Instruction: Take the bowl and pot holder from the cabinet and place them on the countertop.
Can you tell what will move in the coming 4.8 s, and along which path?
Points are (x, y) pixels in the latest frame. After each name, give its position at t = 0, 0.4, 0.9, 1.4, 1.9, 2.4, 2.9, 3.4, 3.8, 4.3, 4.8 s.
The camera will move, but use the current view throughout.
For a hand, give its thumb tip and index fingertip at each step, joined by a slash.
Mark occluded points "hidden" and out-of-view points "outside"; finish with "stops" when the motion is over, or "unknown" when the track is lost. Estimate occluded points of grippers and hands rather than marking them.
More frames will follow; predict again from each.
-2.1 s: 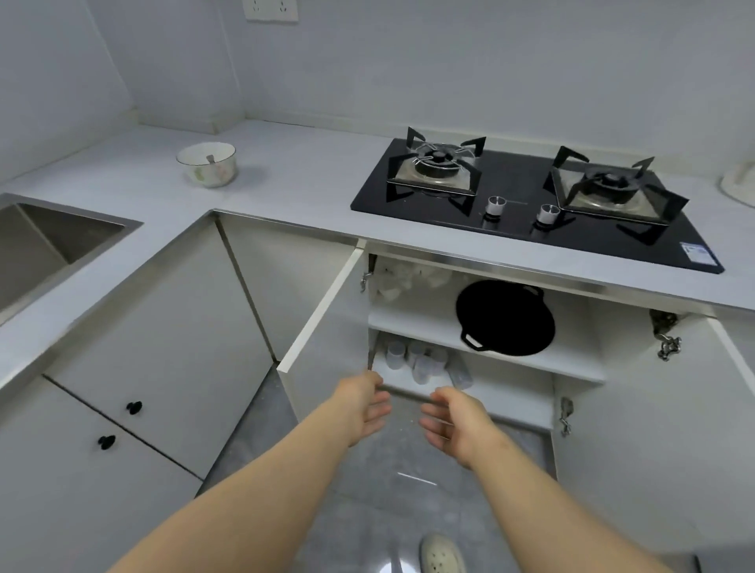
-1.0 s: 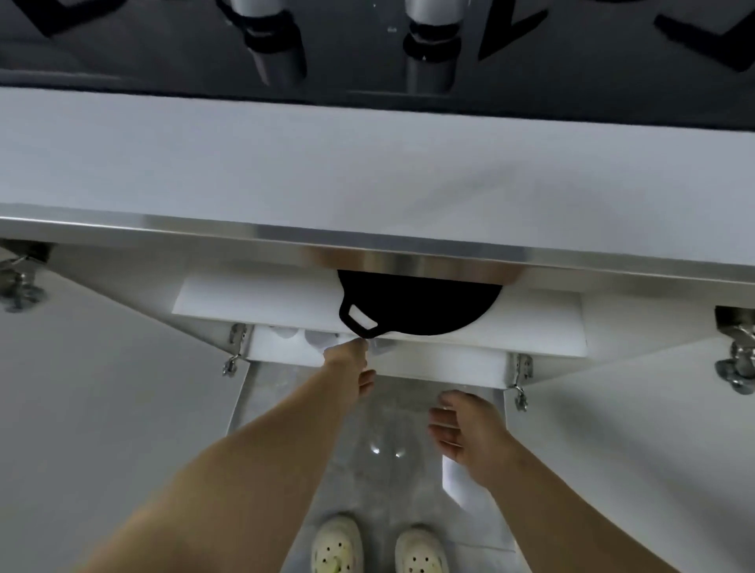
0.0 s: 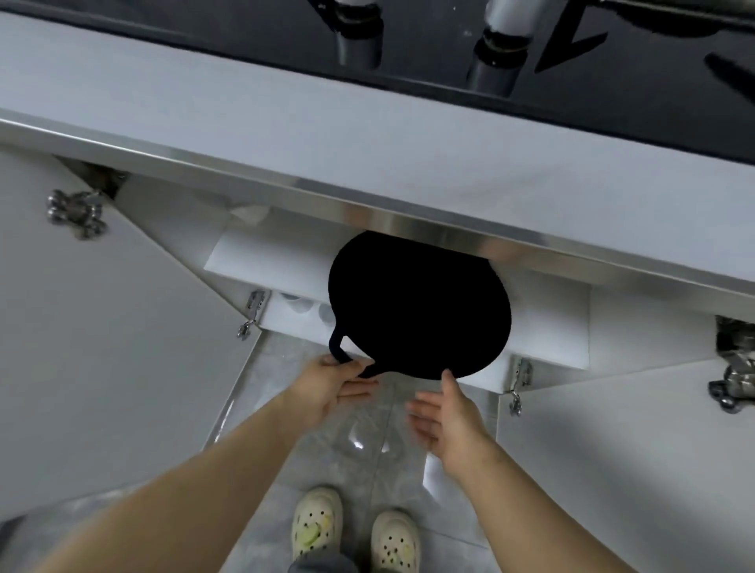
round black griddle pan: (419, 305) (401, 371) (267, 540) hidden hidden outside outside outside outside stops
white cabinet door: (106, 337) (106, 337) (106, 337) (106, 337) (106, 337) (106, 337) (106, 337) (106, 337) (106, 337) (106, 337) (99, 365)
left hand: (364, 364)/(372, 367) (331, 426)/(348, 424) outside unknown
right hand: (441, 371)/(412, 394) (441, 418)/(432, 414) outside/(324, 546) unknown

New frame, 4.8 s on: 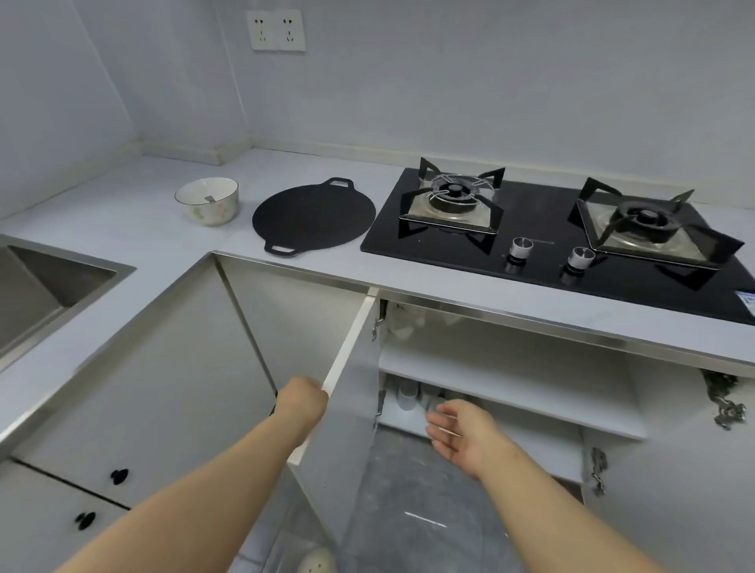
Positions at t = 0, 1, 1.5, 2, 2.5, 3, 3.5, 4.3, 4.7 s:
white cabinet door: (340, 419) (423, 403) (429, 387) (423, 390) (406, 377) stops
white cabinet door: (690, 490) (690, 490) (690, 490) (690, 490) (690, 490) outside outside (665, 400) (660, 362)
left hand: (309, 401)/(324, 405) (472, 395)/(472, 394) (505, 347)/(505, 345) (513, 351)/(517, 340) (705, 427)/(727, 422) outside outside (543, 354)/(555, 358) (536, 346)/(547, 348)
right hand: (440, 411)/(435, 409) (523, 419)/(524, 417) (548, 362)/(543, 358) (575, 358)/(570, 356) outside outside outside (613, 381)/(614, 383) (602, 348)/(597, 356)

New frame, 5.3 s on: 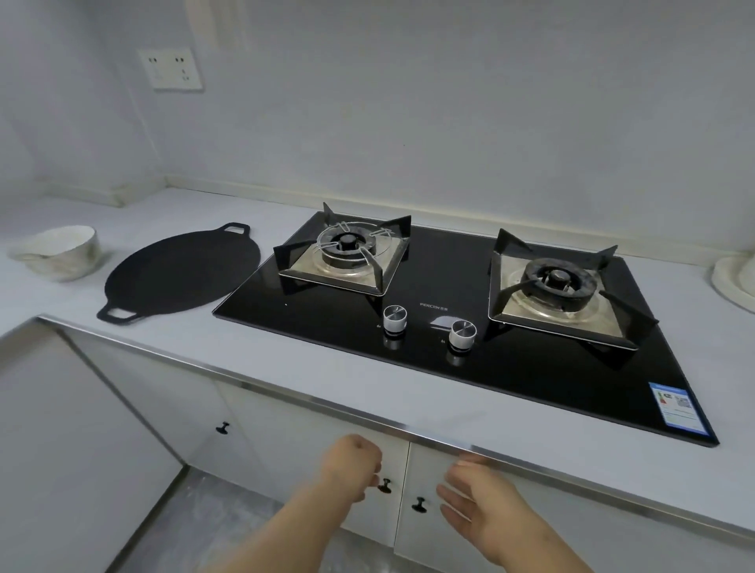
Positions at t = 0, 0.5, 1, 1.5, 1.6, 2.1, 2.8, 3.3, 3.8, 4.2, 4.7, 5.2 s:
round black griddle pan: (183, 272) (183, 272) (183, 272) (183, 272) (183, 272) (175, 263) (166, 244) (166, 240) (163, 231) (153, 232) (153, 232) hidden
white bowl with spoon: (57, 253) (57, 253) (57, 253) (57, 253) (57, 253) (57, 253) (86, 255) (114, 245) (125, 245) (125, 245) (125, 245) hidden
left hand: (371, 451)/(380, 454) (262, 402)/(272, 407) (103, 345)/(108, 344) (106, 307)/(126, 308) (108, 301)/(126, 299) (90, 288)/(92, 283) (68, 254)/(48, 252) (74, 239)/(72, 245) (95, 250)/(94, 253) (116, 245)/(124, 243) (241, 236)/(239, 236) (597, 337)/(624, 347)
right hand: (448, 471)/(447, 461) (327, 410)/(322, 410) (163, 344)/(156, 341) (163, 316)/(159, 313) (164, 309)/(166, 308) (145, 305)/(161, 284) (133, 282)/(161, 264) (147, 277)/(170, 261) (160, 265)/(179, 255) (161, 263)/(185, 257) (272, 269)/(289, 267) (712, 456)/(681, 436)

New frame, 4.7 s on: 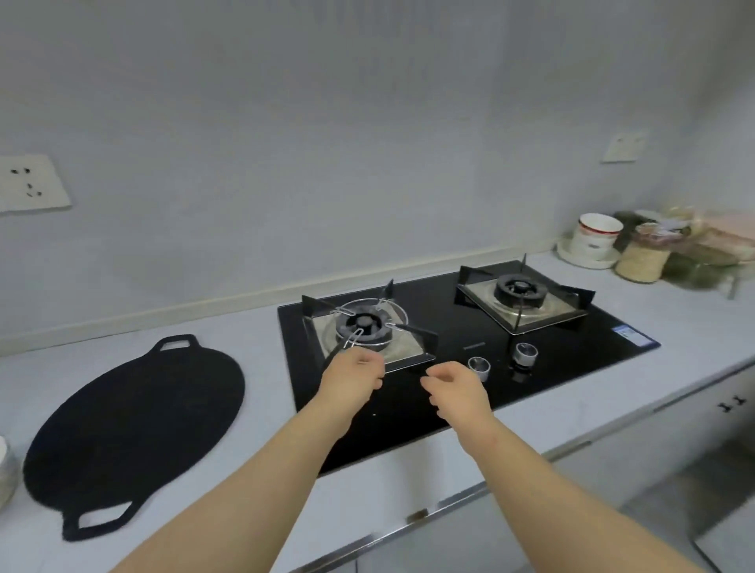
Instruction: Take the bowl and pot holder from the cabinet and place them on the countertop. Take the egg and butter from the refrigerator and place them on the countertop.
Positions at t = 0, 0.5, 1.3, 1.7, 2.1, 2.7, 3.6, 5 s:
left hand: (377, 361)/(387, 361) (739, 310)/(753, 309) outside outside outside outside outside outside
right hand: (422, 378)/(423, 368) outside outside outside outside outside unknown

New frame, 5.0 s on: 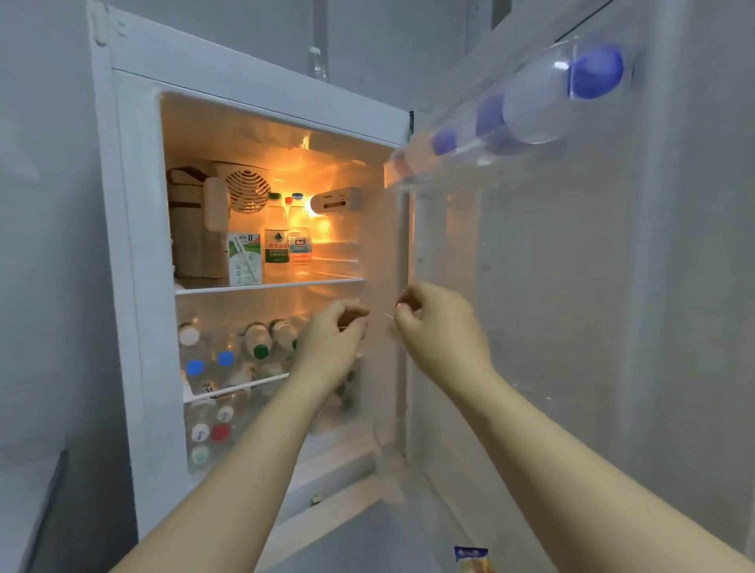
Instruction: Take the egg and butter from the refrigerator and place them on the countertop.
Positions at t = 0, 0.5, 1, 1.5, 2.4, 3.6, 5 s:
pale egg: hidden hidden hidden hidden (423, 328) (357, 280) hidden
left hand: (362, 315)/(373, 309) (403, 297)/(415, 294) (420, 307)/(424, 306) (437, 316)/(430, 321) (428, 324)/(425, 326) (370, 274)/(367, 273) unknown
right hand: (405, 300)/(397, 306) (441, 315)/(440, 324) (432, 306)/(436, 319) (437, 312)/(431, 316) (434, 315)/(427, 322) (403, 283)/(409, 281) unknown

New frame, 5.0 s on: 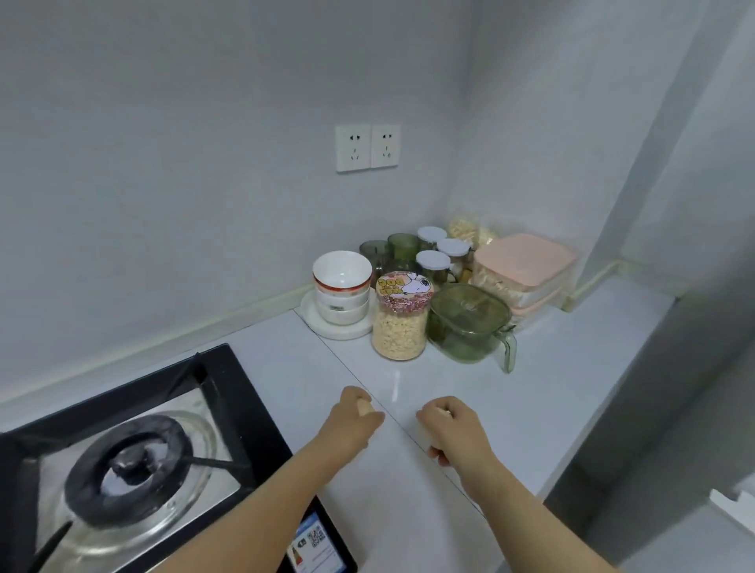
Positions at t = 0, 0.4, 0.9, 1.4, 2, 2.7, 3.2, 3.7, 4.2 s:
pale egg: (363, 408) (340, 410) (334, 412) (337, 410) (337, 408) (335, 414) hidden hidden hidden
pale egg: (441, 415) (384, 411) (367, 412) (366, 412) (369, 411) hidden hidden hidden hidden
left hand: (382, 410)/(373, 399) (352, 416)/(342, 394) (349, 417)/(335, 392) (347, 415)/(334, 388) (351, 419)/(332, 385) (466, 355)/(462, 334) outside unknown
right hand: (419, 413)/(422, 417) (374, 422)/(377, 395) (360, 424)/(360, 395) (357, 421)/(361, 392) (361, 427)/(366, 387) (475, 370)/(477, 357) outside unknown

